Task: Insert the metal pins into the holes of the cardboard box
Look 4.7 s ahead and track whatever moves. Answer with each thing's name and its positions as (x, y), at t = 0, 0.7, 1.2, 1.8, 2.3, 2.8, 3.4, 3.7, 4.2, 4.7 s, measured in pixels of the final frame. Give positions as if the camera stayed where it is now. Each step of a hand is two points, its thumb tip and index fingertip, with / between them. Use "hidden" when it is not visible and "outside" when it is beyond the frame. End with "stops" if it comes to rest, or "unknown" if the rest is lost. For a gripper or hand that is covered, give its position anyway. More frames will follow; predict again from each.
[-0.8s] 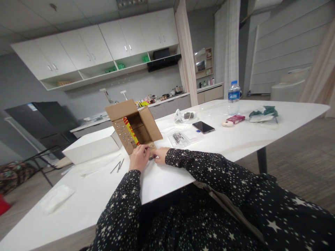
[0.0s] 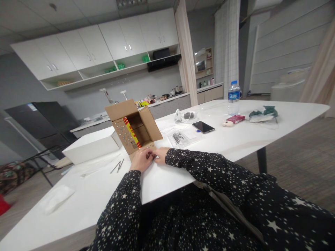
left hand: (151, 155)/(153, 155) (150, 153)/(151, 151) (147, 152)/(148, 148) (145, 151)/(147, 146) (146, 149)/(146, 146) (144, 148)/(143, 150) (145, 146)/(145, 146) (149, 149)/(150, 148) (151, 153)/(152, 153) (147, 151)/(147, 149)

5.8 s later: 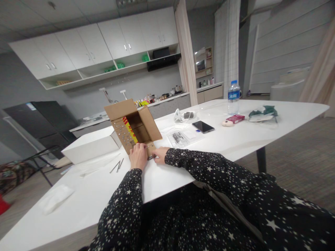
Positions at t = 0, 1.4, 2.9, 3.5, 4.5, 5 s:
left hand: (146, 148)/(146, 147) (147, 149)/(147, 147) (147, 148)/(147, 145) (145, 147)/(146, 146) (150, 149)/(151, 148) (150, 153)/(151, 153)

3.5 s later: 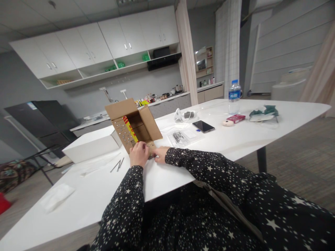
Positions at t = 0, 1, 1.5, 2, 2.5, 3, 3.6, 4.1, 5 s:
left hand: (146, 147)/(146, 145) (151, 149)/(151, 148) (151, 152)/(152, 152) (151, 154)/(152, 154) (147, 149)/(146, 145) (146, 147)/(145, 146) (148, 146)/(149, 146) (146, 143)/(147, 142) (150, 153)/(151, 153)

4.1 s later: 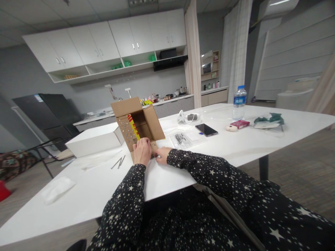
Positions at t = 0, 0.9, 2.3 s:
left hand: (148, 142)/(149, 142) (152, 152)/(153, 152) (149, 151)/(150, 149)

